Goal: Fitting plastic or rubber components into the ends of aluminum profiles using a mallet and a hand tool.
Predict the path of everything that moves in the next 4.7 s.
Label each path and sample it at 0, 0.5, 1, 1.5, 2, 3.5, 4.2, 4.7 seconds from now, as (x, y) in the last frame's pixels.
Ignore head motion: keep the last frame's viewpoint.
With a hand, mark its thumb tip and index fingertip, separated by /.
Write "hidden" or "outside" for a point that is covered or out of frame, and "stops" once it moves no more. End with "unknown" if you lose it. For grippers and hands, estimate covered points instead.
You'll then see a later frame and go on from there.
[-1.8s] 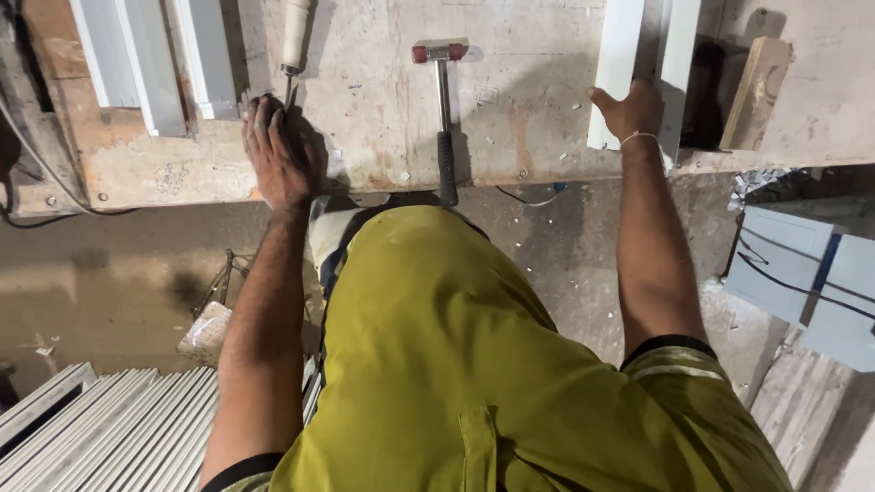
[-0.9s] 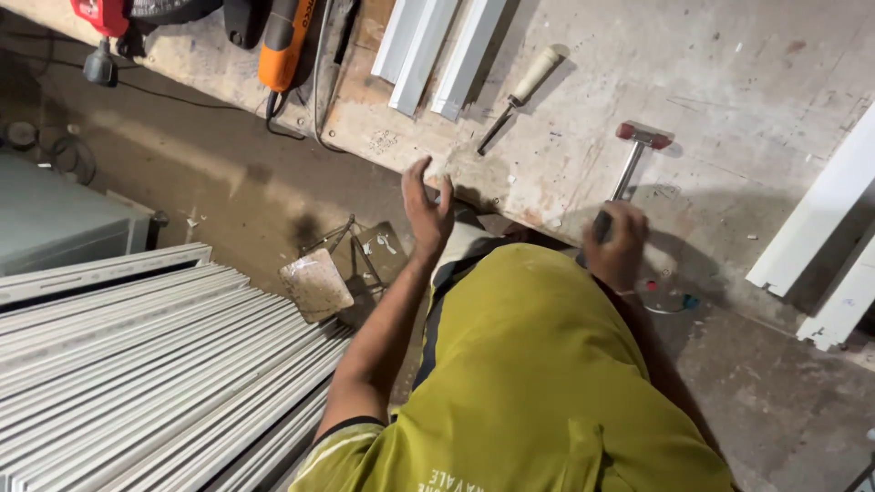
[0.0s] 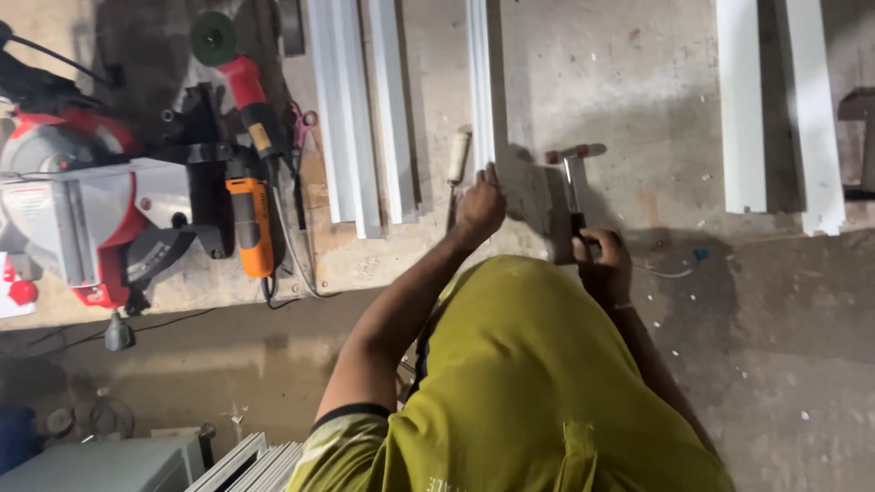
red-tipped mallet with black grip: (573, 198) (573, 198) (573, 198) (573, 198) (573, 198) (556, 199) (562, 211) (537, 221)
chisel with cream handle: (457, 171) (457, 171) (457, 171) (444, 164) (462, 173) (478, 176) (489, 188) (490, 198)
narrow white aluminum profile: (481, 85) (487, 162) stops
left hand: (499, 192)/(482, 163) (462, 216)/(456, 202) (484, 253)/(480, 243) (448, 167)/(442, 166) (471, 183)/(466, 166) (498, 195)/(475, 184) (501, 205)/(485, 188) (503, 211)/(487, 195)
right hand: (575, 241)/(585, 233) (566, 239)/(576, 223) (541, 287)/(537, 280) (543, 255)/(553, 232) (545, 246)/(552, 229) (552, 241)/(556, 227) (560, 233)/(566, 224) (559, 257)/(563, 223)

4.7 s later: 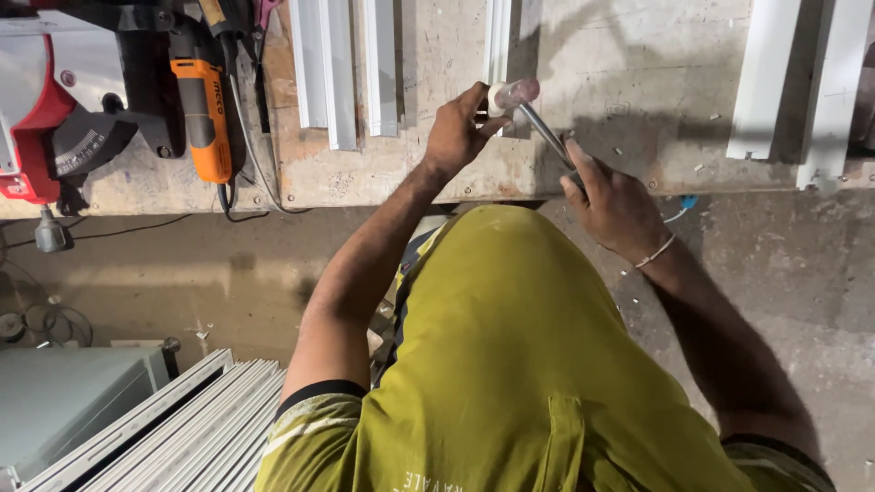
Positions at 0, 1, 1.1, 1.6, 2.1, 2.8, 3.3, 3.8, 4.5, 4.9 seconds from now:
red-tipped mallet with black grip: (547, 137) (589, 141) (585, 136) (581, 133) (553, 131) (520, 117) (520, 119) (519, 119) (577, 128) (575, 144)
chisel with cream handle: (496, 102) (476, 94) (479, 92) (488, 99) (490, 102) (490, 98) (493, 98) (494, 97) (506, 100) (491, 145)
left hand: (510, 120)/(493, 99) (496, 111)/(476, 92) (496, 113)/(476, 96) (502, 121)/(486, 101) (503, 123)/(488, 105) (506, 116)/(488, 97) (508, 119)/(490, 99) (510, 120)/(491, 99) (517, 119)/(500, 102) (496, 141)/(491, 118)
right hand: (567, 179)/(579, 138) (578, 190)/(597, 149) (573, 193)/(592, 152) (573, 191)/(591, 149) (569, 185)/(576, 145) (532, 151)/(534, 113) (535, 155)/(537, 115) (533, 156)/(537, 118) (586, 180)/(599, 132) (568, 194)/(586, 156)

